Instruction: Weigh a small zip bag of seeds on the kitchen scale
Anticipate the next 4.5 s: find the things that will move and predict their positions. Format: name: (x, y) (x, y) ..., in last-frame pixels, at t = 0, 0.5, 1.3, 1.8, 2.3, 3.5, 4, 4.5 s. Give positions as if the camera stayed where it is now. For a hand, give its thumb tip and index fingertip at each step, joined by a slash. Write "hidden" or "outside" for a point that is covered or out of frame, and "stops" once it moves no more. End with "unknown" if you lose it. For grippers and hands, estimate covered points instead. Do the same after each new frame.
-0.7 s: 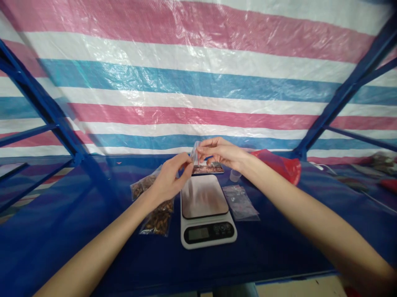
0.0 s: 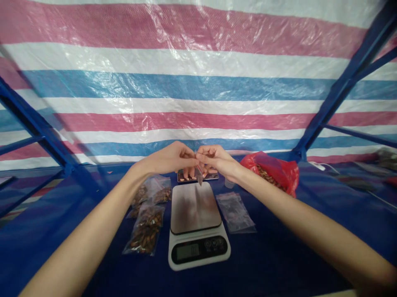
small clear zip bag of seeds: (198, 172) (191, 163) (190, 166) (196, 151) (276, 152) (232, 203) (236, 221) (236, 221)
left hand: (203, 164)/(201, 174) (195, 158)/(186, 165) (183, 160)/(173, 167) (191, 145)/(178, 157) (156, 169)/(146, 185) (132, 168)/(137, 185) (131, 169)/(139, 169) (120, 167)/(125, 158)
right hand: (194, 159)/(198, 162) (183, 154)/(192, 156) (192, 157)/(199, 155) (194, 149)/(195, 153) (282, 141)/(287, 151) (225, 230)/(233, 222) (168, 184)/(168, 186) unknown

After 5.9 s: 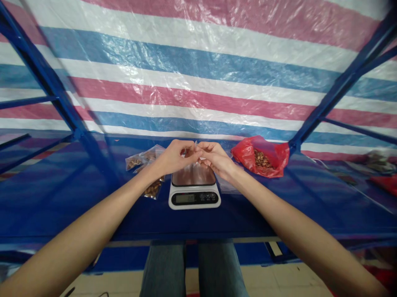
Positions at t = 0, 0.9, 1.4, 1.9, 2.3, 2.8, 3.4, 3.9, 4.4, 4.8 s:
small clear zip bag of seeds: (196, 153) (195, 150) (199, 146) (193, 144) (204, 141) (277, 133) (267, 128) (226, 177) (235, 181) (235, 181)
left hand: (202, 153)/(192, 161) (194, 152)/(188, 159) (191, 151)/(187, 156) (184, 137)/(184, 147) (192, 139)/(193, 155) (183, 138)/(189, 145) (178, 136)/(185, 143) (166, 127)/(173, 137) (169, 161)/(173, 152) (164, 151)/(171, 144)
right hand: (193, 151)/(196, 154) (198, 148)/(198, 152) (207, 149)/(206, 146) (205, 131)/(200, 142) (210, 129)/(209, 141) (276, 118)/(278, 133) (267, 116)/(271, 124) (234, 190)/(236, 185) (216, 143)/(219, 154) (223, 148)/(224, 157)

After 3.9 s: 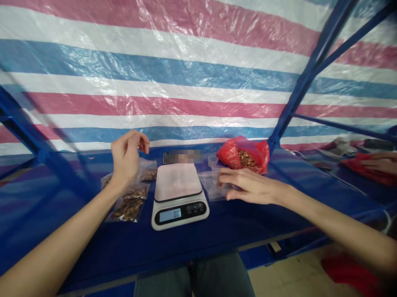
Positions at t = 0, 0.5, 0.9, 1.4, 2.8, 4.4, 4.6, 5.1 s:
small clear zip bag of seeds: (214, 181) (223, 185) stops
small clear zip bag of seeds: (148, 172) (148, 172) (148, 172) (148, 172) (155, 157) (177, 115) (177, 120) (176, 121)
left hand: (142, 138)/(151, 148) (153, 173)/(157, 163) (146, 163)/(153, 154) (147, 158)/(145, 150) (148, 152)/(144, 148) (181, 107)/(176, 123) (182, 110)/(178, 123) (179, 118)/(180, 124)
right hand: (222, 195)/(224, 190) (198, 149)/(203, 159) (206, 152)/(208, 162) (204, 155)/(208, 165) (208, 153)/(207, 162) (173, 111)/(175, 117) stops

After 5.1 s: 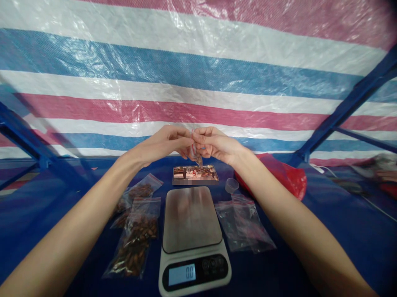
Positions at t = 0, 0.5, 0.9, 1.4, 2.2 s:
small clear zip bag of seeds: (197, 153) (193, 154) (190, 156) (192, 159) (186, 160)
left hand: (199, 144)/(199, 149) (199, 148)/(198, 153) (199, 150)/(197, 157) (195, 152)/(196, 159) (185, 154)/(176, 164)
right hand: (192, 137)/(194, 144) (188, 143)/(194, 147) (183, 144)/(191, 149) (184, 147)/(193, 152) (184, 151)/(185, 153)

